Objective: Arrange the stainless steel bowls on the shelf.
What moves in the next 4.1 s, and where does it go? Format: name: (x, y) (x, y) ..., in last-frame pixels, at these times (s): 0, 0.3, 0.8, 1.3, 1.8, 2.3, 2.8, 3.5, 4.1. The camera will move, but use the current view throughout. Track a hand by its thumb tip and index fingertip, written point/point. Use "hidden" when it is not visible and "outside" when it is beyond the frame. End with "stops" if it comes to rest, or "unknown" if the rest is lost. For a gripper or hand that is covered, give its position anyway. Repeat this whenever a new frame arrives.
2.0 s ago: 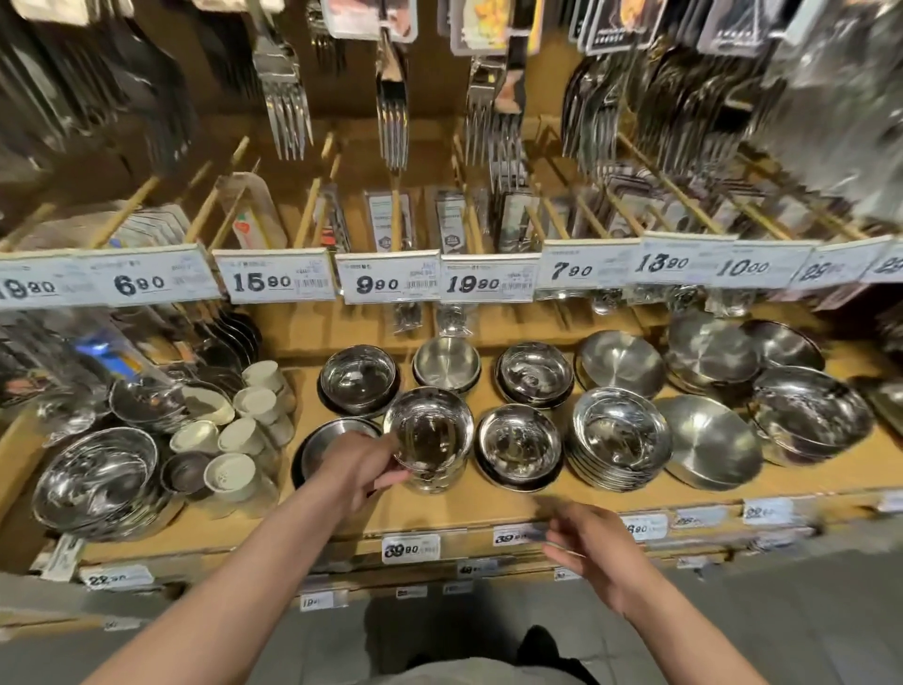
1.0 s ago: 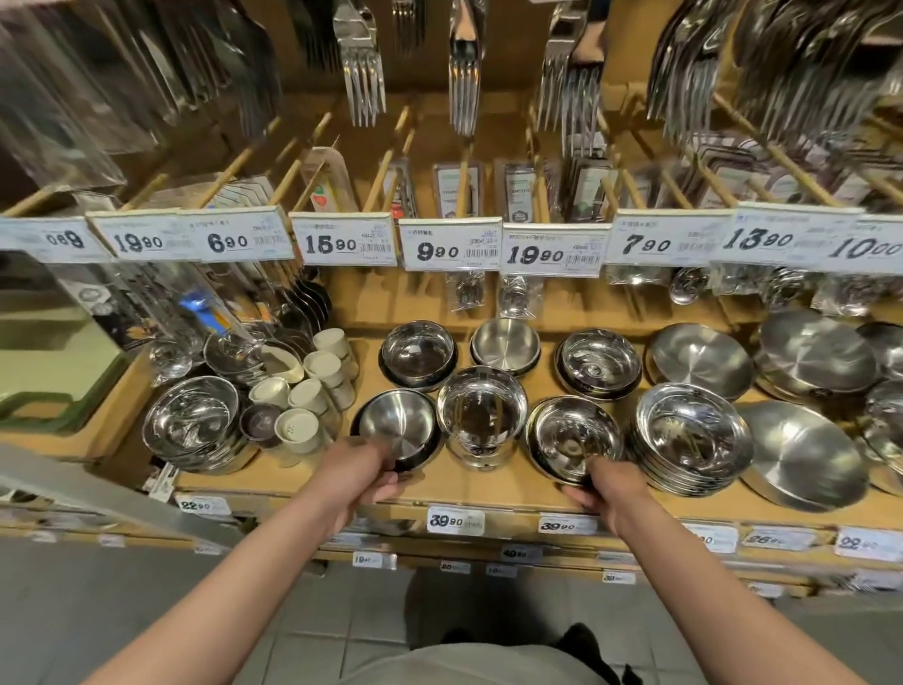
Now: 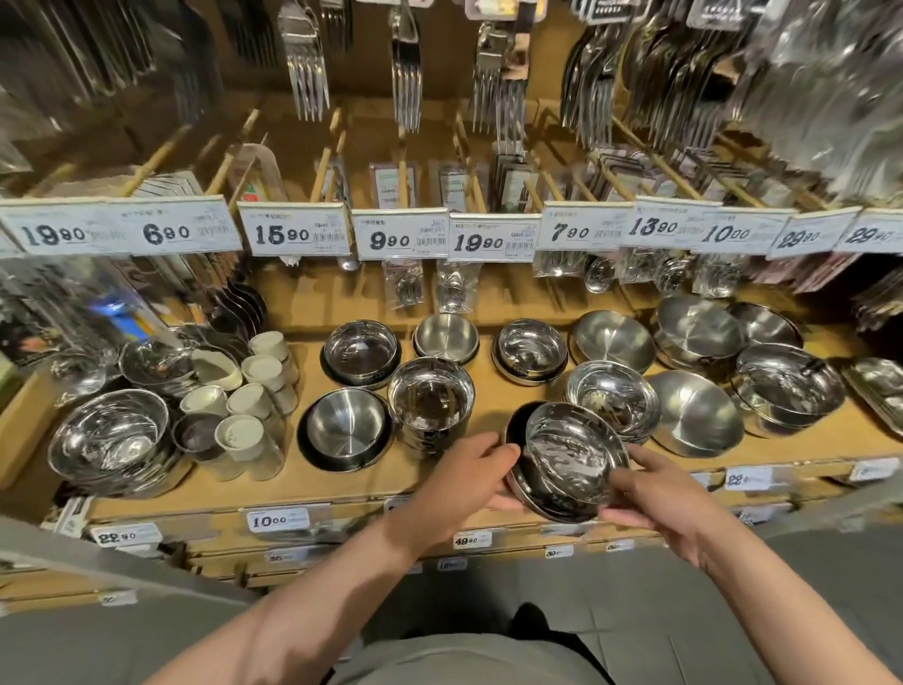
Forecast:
polished deep steel bowl: (573, 455) (569, 376) (443, 364) (430, 380) stops
wide-rimmed steel bowl: (543, 480) (460, 400) (282, 401) (309, 391) (352, 386) (512, 397) (622, 397) (625, 382) (625, 393)
left hand: (514, 449)/(529, 455) (418, 398)/(431, 404) (238, 424)/(261, 422) (267, 417)/(290, 418) (308, 408)/(328, 406) (469, 404)/(481, 408) (598, 420)/(582, 396) (587, 385)/(582, 372) (571, 394)/(573, 400)
right hand: (601, 486)/(593, 463) (594, 408)/(586, 392) (474, 382)/(479, 377) (463, 389)/(470, 382) (465, 371)/(482, 375) (550, 413)/(544, 403) (646, 436)/(649, 425) (654, 391)/(651, 393) (654, 397)/(655, 398)

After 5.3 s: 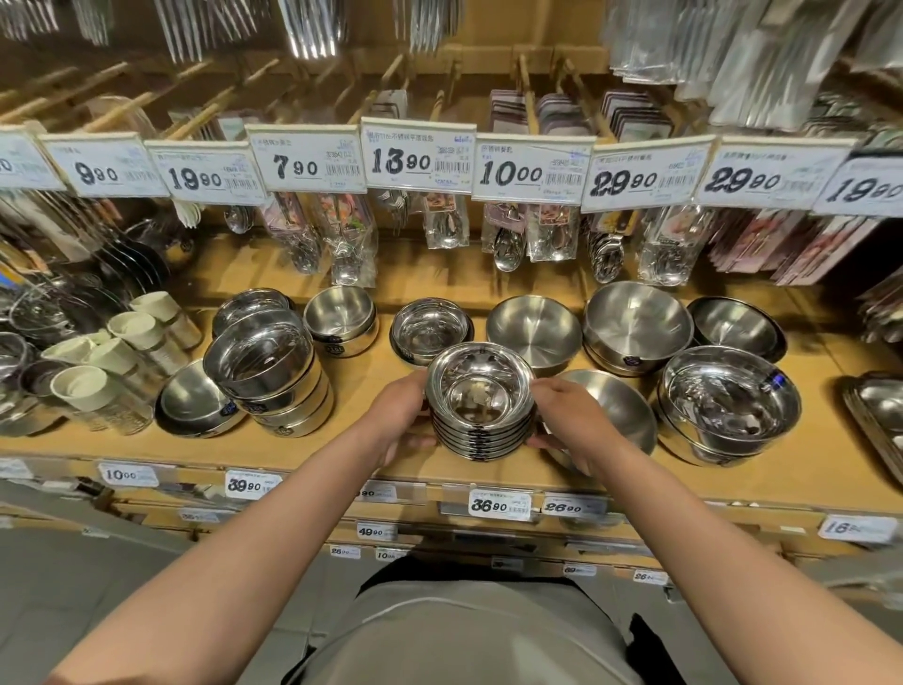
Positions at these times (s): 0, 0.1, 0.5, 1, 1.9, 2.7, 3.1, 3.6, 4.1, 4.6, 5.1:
stack of large polished steel bowls: (727, 404) (727, 404) (727, 404) (727, 404) (727, 404) (727, 404) (714, 400) (766, 412) (789, 411) (777, 409) (763, 417)
left hand: (433, 368)/(454, 378) (434, 369)/(455, 379) (434, 374)/(456, 388) (436, 369)/(461, 383) (458, 399)/(461, 407) (619, 470)/(607, 468) (698, 403)/(693, 404) (745, 421)/(729, 408) (751, 376)/(752, 372) (734, 402)/(727, 400) (721, 400)/(718, 402)
right hand: (528, 381)/(516, 387) (529, 381)/(514, 390) (531, 383)/(511, 389) (534, 385)/(524, 383) (613, 455)/(626, 446) (748, 475)/(741, 477) (802, 386)/(778, 391) (836, 409)/(852, 399) (877, 395)/(856, 392) (849, 416)/(861, 417) (831, 424)/(820, 409)

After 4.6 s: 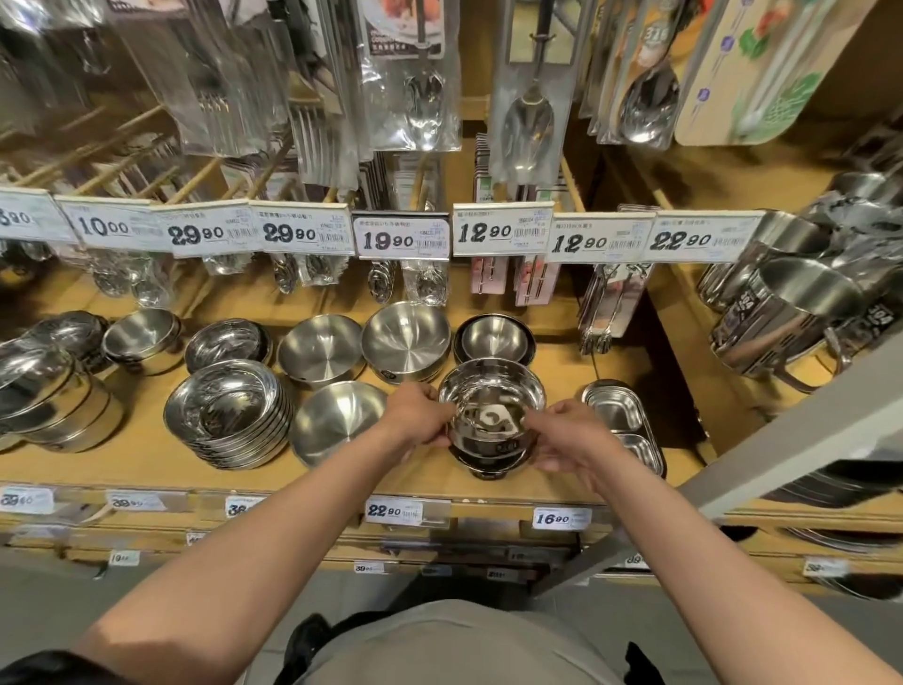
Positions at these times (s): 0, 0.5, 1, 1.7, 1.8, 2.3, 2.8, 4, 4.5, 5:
stack of large polished steel bowls: (491, 415) (492, 422) (492, 427) (496, 430) (496, 431) (497, 445) stops
large polished steel bowl: (522, 347) (522, 347) (522, 347) (522, 347) (522, 347) (522, 347) (499, 362) (527, 357) (555, 397) (501, 399)
small brushed steel bowl: (494, 340) (494, 340) (494, 340) (494, 340) (494, 340) (494, 340) (493, 341) (552, 357) (580, 395) (520, 391)
left hand: (450, 410)/(445, 408) (447, 408)/(452, 410) (451, 409)/(457, 405) (453, 409)/(457, 429) (454, 409)/(458, 428) (418, 367)/(424, 385) (401, 387)/(410, 387) (430, 360)/(441, 360) (486, 371)/(493, 376) (462, 385)/(456, 383)
right hand: (518, 420)/(534, 421) (519, 427)/(532, 414) (526, 430)/(525, 425) (532, 431)/(533, 426) (534, 432)/(533, 430) (536, 356)/(539, 360) (502, 355)/(512, 362) (573, 370)/(569, 376) (595, 410)/(596, 417) (550, 407)/(555, 412)

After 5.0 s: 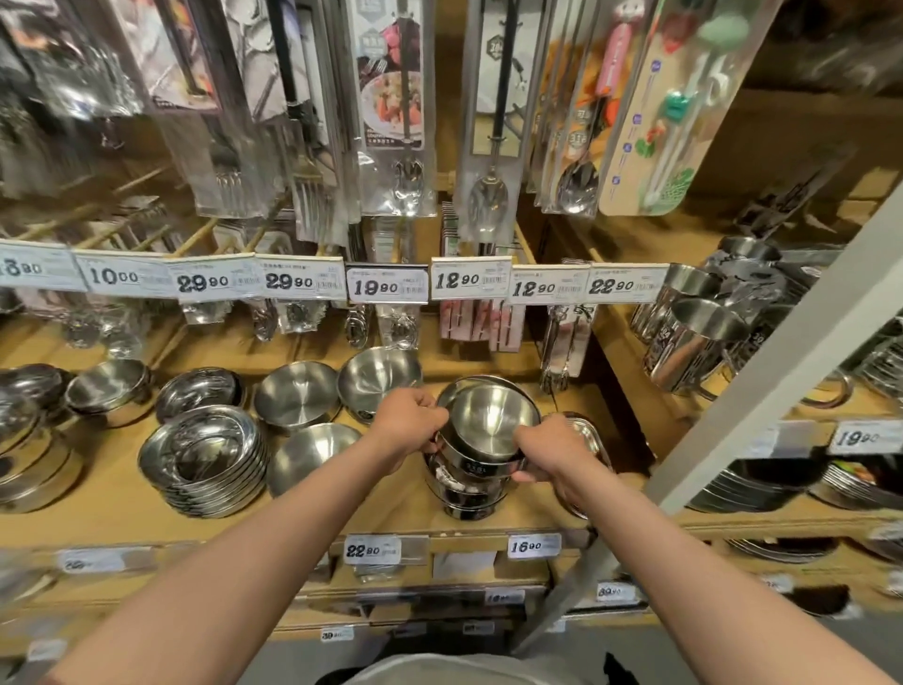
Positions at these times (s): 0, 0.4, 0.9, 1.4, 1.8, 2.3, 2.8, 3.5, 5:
stack of large polished steel bowls: (467, 490) (467, 490) (467, 490) (473, 487) (492, 468) (492, 468) (493, 468) (494, 458) (494, 458)
large polished steel bowl: (474, 429) (461, 439) (459, 441) (466, 440) (485, 426) stops
small brushed steel bowl: (491, 421) (483, 432) (479, 436) (485, 433) (503, 418) (506, 417) (507, 417) (507, 413) (64, 427)
left hand: (438, 418)/(433, 415) (432, 442)/(425, 438) (431, 443)/(422, 440) (435, 419)/(442, 430) (463, 405)/(473, 421) (452, 398)/(456, 420) (452, 398)/(453, 419) (438, 397)/(438, 410) (38, 444)/(60, 435)
right hand: (517, 434)/(522, 439) (503, 437)/(510, 435) (504, 440)/(503, 439) (505, 438)/(502, 430) (526, 428)/(527, 422) (529, 417)/(533, 423) (528, 414)/(535, 421) (526, 418)/(544, 415) (121, 436)/(147, 418)

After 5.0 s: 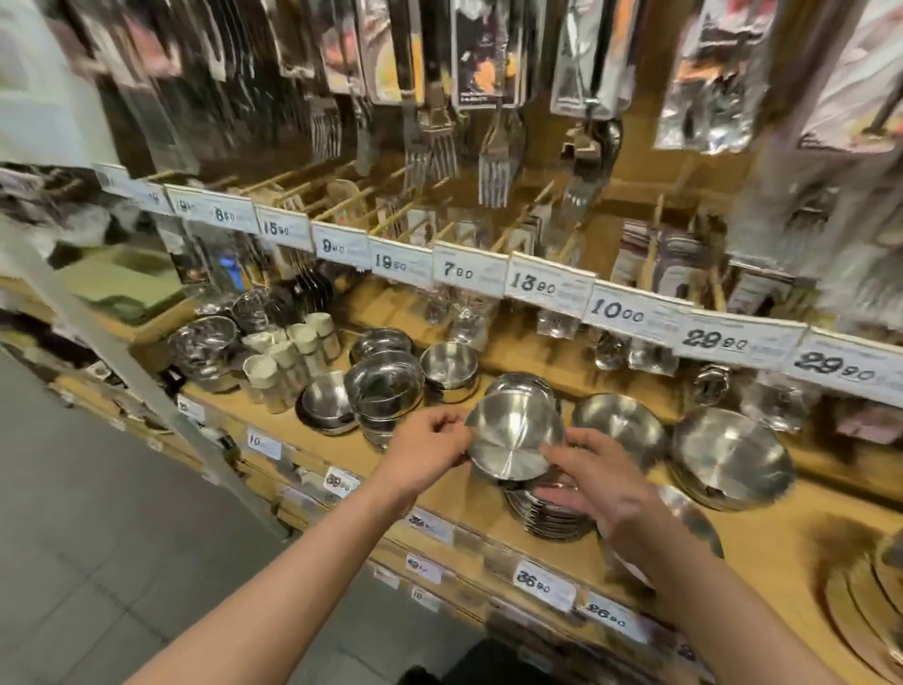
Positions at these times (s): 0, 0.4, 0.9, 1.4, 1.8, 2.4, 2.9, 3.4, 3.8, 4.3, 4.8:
polished deep steel bowl: (384, 381) (384, 381) (384, 381) (384, 381) (396, 379) (375, 357) (344, 349) (321, 351) (372, 362) (400, 414) (391, 416)
small brushed steel bowl: (514, 435) (416, 458) (447, 452) (398, 432) stops
polished deep steel bowl: (387, 407) (387, 407) (387, 407) (387, 407) (386, 399) (366, 381) (340, 373) (319, 374) (367, 386) (395, 437) (388, 440)
stack of small brushed steel bowls: (384, 434) (384, 434) (384, 434) (384, 434) (384, 434) (384, 434) (395, 414) (398, 413) (446, 401) (450, 432) (443, 420)
left hand: (467, 433)/(482, 429) (385, 462)/(387, 475) (336, 422)/(344, 423) (366, 377)/(362, 383) (365, 387)/(371, 382) (341, 364)/(345, 358) (306, 364)/(318, 356) (286, 364)/(296, 358) (339, 373)/(348, 369) (366, 422)/(368, 417) (367, 423)/(379, 399)
right hand: (536, 453)/(548, 438) (440, 487)/(450, 468) (462, 480)/(477, 468) (432, 399)/(455, 395) (397, 383)/(402, 371) (382, 357)/(395, 351) (395, 418)/(408, 440) (397, 424)/(418, 432) (459, 427)/(464, 414) (461, 451)/(473, 456) (461, 439)/(472, 449)

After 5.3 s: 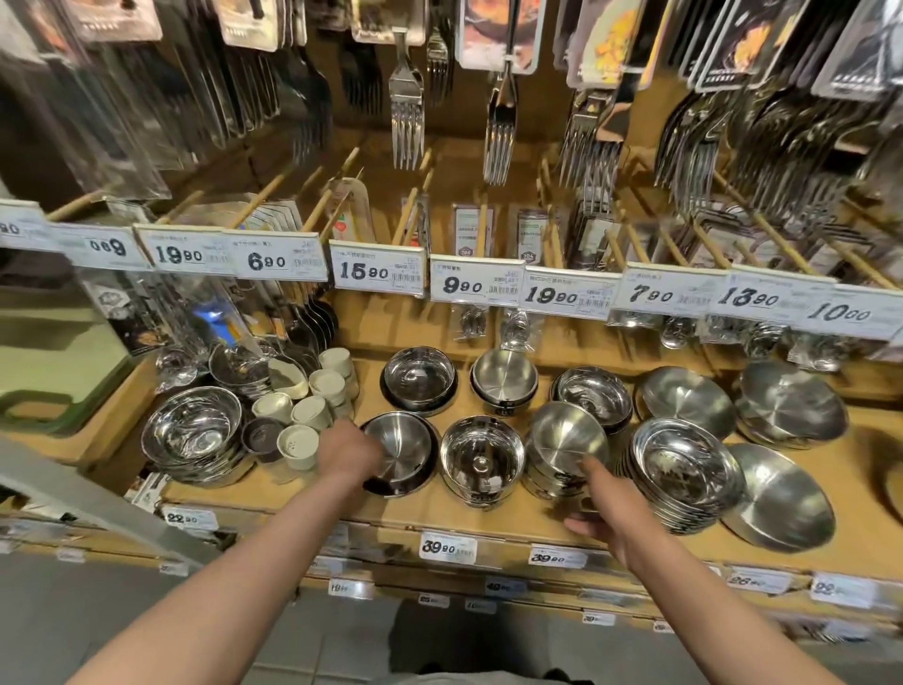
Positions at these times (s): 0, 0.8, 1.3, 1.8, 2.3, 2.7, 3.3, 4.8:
small brushed steel bowl: (398, 446) (405, 410) (545, 403) (575, 424) stops
wide-rimmed steel bowl: (398, 482) (398, 482) (398, 482) (398, 482) (398, 482) (396, 452) (429, 398) (828, 490)
left hand: (374, 445)/(359, 439) (405, 418)/(374, 415) (515, 413)/(504, 394) (546, 438)/(538, 419) (447, 413)/(455, 421) (374, 489)/(360, 490) (395, 431)/(394, 418) (645, 456)/(635, 451)
right hand: (575, 453)/(577, 478) (541, 475)/(539, 490) (570, 417)/(570, 401) (594, 435)/(595, 426) (620, 425)/(620, 430) (608, 421)/(605, 430) (635, 421)/(625, 438) (738, 470)/(745, 473)

